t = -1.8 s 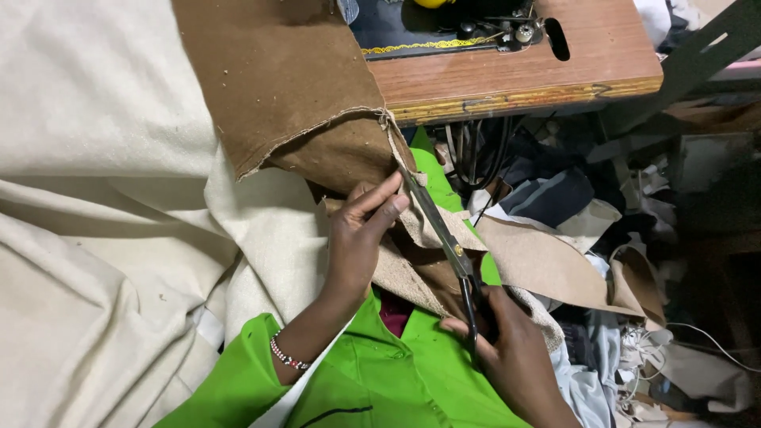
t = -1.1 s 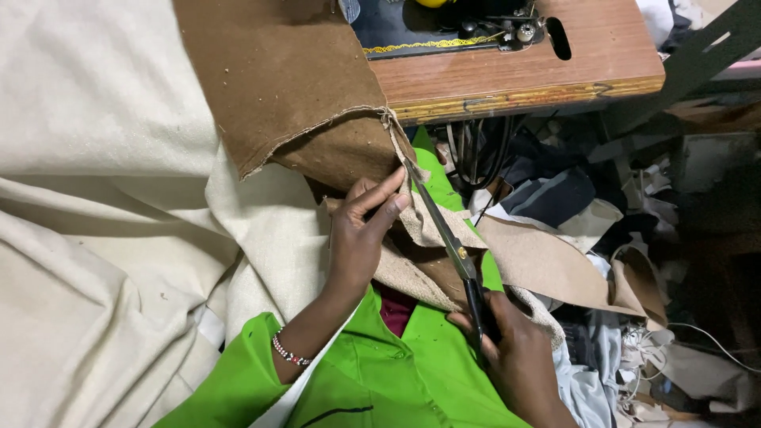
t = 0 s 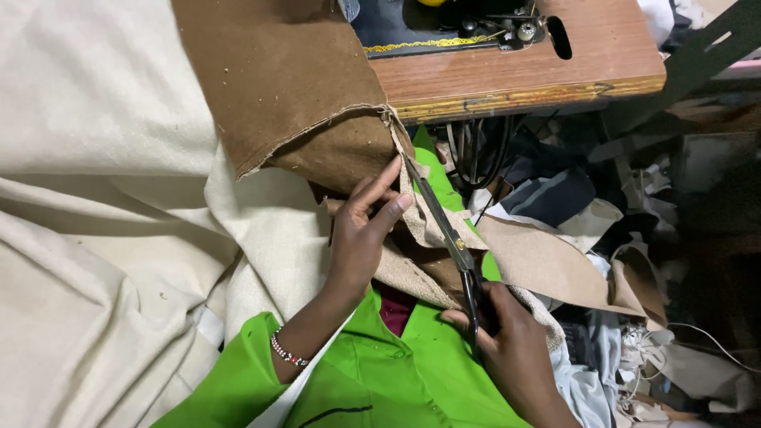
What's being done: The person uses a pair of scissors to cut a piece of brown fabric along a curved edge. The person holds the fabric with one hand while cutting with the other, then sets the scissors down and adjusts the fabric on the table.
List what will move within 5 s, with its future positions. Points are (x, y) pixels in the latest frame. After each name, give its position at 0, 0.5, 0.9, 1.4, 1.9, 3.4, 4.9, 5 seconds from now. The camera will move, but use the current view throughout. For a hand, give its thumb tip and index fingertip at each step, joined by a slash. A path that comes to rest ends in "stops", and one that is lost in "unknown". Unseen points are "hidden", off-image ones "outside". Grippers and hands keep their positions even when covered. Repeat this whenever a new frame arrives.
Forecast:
black-handled tailor scissors: (459, 247) (459, 246) (458, 244) (460, 242) (462, 236) (452, 230) (444, 240) (447, 240)
brown fabric panel: (317, 105) (319, 106) (317, 106) (319, 107) (319, 108) (307, 106) (304, 85) (304, 83)
left hand: (405, 196)/(397, 157) (406, 198)/(397, 160) (405, 200)/(397, 161) (408, 199)/(396, 153) (408, 200)/(397, 153) (389, 208)/(384, 138) (380, 195)/(388, 142) (380, 194)/(388, 141)
right hand: (445, 320)/(473, 302) (448, 317)/(472, 297) (449, 310)/(466, 301) (449, 314)/(469, 289) (456, 303)/(472, 285) (448, 302)/(458, 282) (436, 304)/(436, 273) (436, 306)/(443, 275)

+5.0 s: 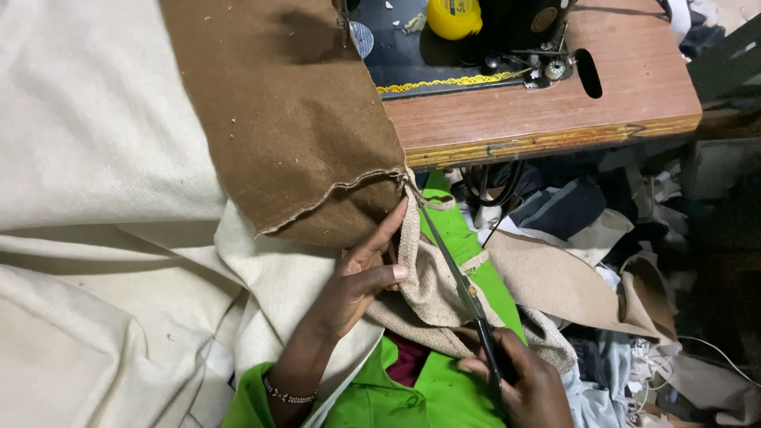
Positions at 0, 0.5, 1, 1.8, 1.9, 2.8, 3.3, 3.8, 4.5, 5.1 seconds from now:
black-handled tailor scissors: (468, 295) (470, 299) (471, 290) (471, 285) (470, 284) (468, 288) (478, 311) (477, 307) (488, 288) (480, 289)
left hand: (406, 273)/(410, 204) (406, 270)/(411, 204) (412, 273)/(417, 215) (414, 272)/(418, 215) (414, 273)/(419, 215) (411, 214)/(409, 206) (404, 212)/(406, 194) (405, 213)/(409, 197) (407, 216)/(398, 181) (408, 216)/(403, 181)
right hand: (460, 369)/(465, 334) (460, 382)/(479, 343) (453, 368)/(469, 331) (456, 356)/(471, 325) (457, 354)/(470, 323) (467, 361)/(482, 352) (568, 360)/(502, 377) (477, 399)/(498, 368) (487, 358)/(500, 327) (465, 366)/(488, 331)

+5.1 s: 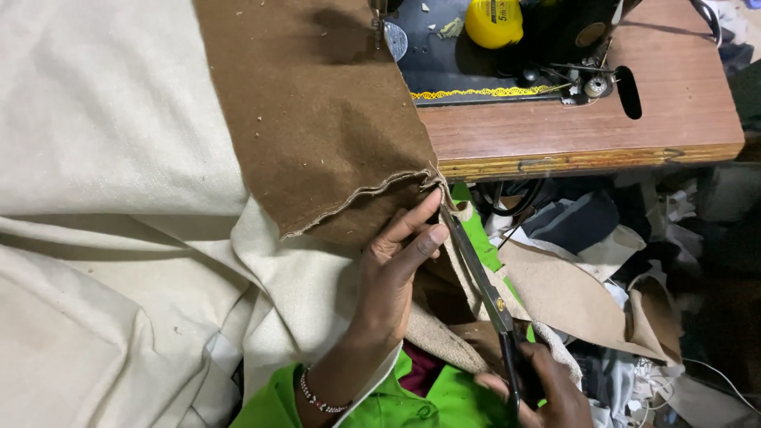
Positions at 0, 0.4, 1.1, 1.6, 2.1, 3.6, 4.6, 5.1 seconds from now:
black-handled tailor scissors: (498, 307) (507, 306) (512, 301) (513, 291) (511, 293) (508, 286) (496, 290) (495, 289)
left hand: (440, 234)/(434, 195) (446, 234)/(440, 206) (446, 234)/(444, 206) (440, 237)/(436, 199) (441, 238)/(435, 199) (431, 240)/(431, 201) (419, 241)/(420, 201) (417, 244)/(417, 200)
right hand: (480, 385)/(505, 350) (487, 378)/(514, 351) (498, 374)/(520, 352) (505, 366)/(534, 340) (517, 366)/(528, 336) (502, 361)/(522, 335) (487, 369)/(497, 331) (491, 366)/(503, 333)

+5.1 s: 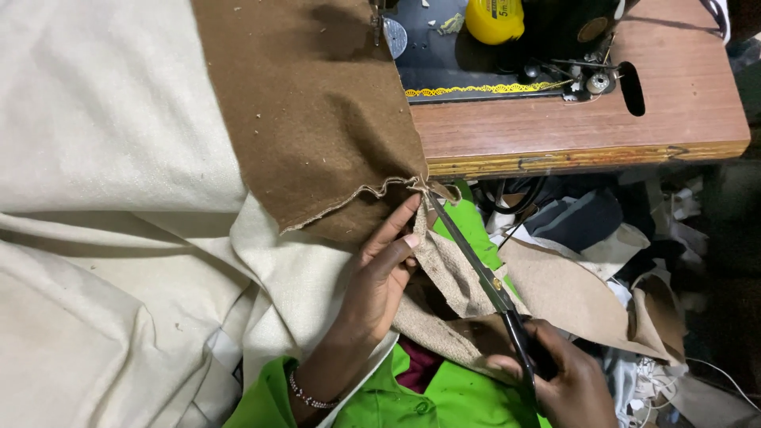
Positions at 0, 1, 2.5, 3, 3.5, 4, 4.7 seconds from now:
black-handled tailor scissors: (496, 287) (494, 280) (508, 290) (466, 299) (452, 281) (459, 282) (436, 254)
left hand: (416, 240)/(417, 196) (416, 243)/(418, 202) (398, 240)/(406, 205) (391, 240)/(396, 198) (413, 245)/(416, 203) (408, 246)/(413, 206) (402, 245)/(408, 205)
right hand: (490, 364)/(503, 331) (491, 355)/(506, 338) (505, 364)/(519, 366) (476, 387)/(482, 365) (463, 342)/(454, 351) (467, 345)/(460, 353) (471, 322)/(439, 329)

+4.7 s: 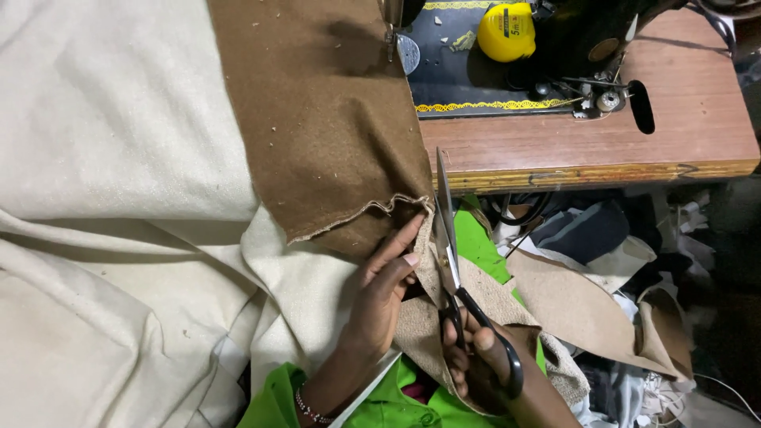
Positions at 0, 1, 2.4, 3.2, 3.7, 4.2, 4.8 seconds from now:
black-handled tailor scissors: (449, 267) (442, 257) (683, 184) (690, 86) stops
brown fabric panel: (350, 166) (346, 162) (317, 144) (316, 121) (303, 146) (308, 158) (318, 142)
large cream cloth: (149, 218) (149, 218) (149, 218) (149, 218) (149, 218) (149, 218) (124, 195)
left hand: (414, 258)/(420, 217) (415, 258)/(426, 218) (338, 240)/(350, 223) (344, 234)/(346, 212) (326, 299)/(328, 261) (342, 304)/(335, 280) (359, 241)/(351, 185)
right hand: (482, 335)/(449, 341) (452, 308)/(437, 328) (679, 238)/(666, 237) (590, 208)/(576, 196) (306, 359)/(297, 359) (408, 249)/(405, 227) (365, 272)/(363, 255)

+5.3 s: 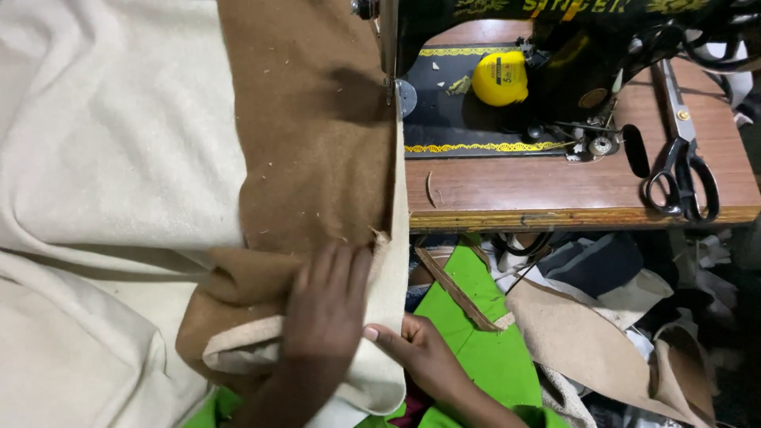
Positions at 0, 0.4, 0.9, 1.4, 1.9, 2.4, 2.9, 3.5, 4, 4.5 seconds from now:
brown fabric panel: (317, 196) (295, 185) (319, 227) (334, 231) (335, 236) (334, 233) (333, 228) (327, 218) (349, 204) (364, 207)
large cream cloth: (138, 228) (138, 239) (128, 254) (126, 266) (120, 268) (131, 251) (109, 257) (86, 245) (105, 187) (109, 180)
left hand: (356, 282)/(358, 243) (262, 309)/(260, 275) (380, 381)/(381, 351) (418, 395)/(428, 376) (268, 250)/(262, 259) (248, 230)/(238, 227) (376, 394)/(433, 356) (439, 388)/(435, 384) (380, 73)/(369, 36) (386, 66)/(386, 61)
right hand: (367, 331)/(359, 336) (374, 345)/(377, 363) (386, 368)/(371, 371) (409, 372)/(382, 371) (422, 371)/(401, 373) (412, 371)/(389, 377) (420, 375)/(398, 381) (430, 363)/(418, 344) (408, 319)/(401, 316) (406, 304)/(397, 302)

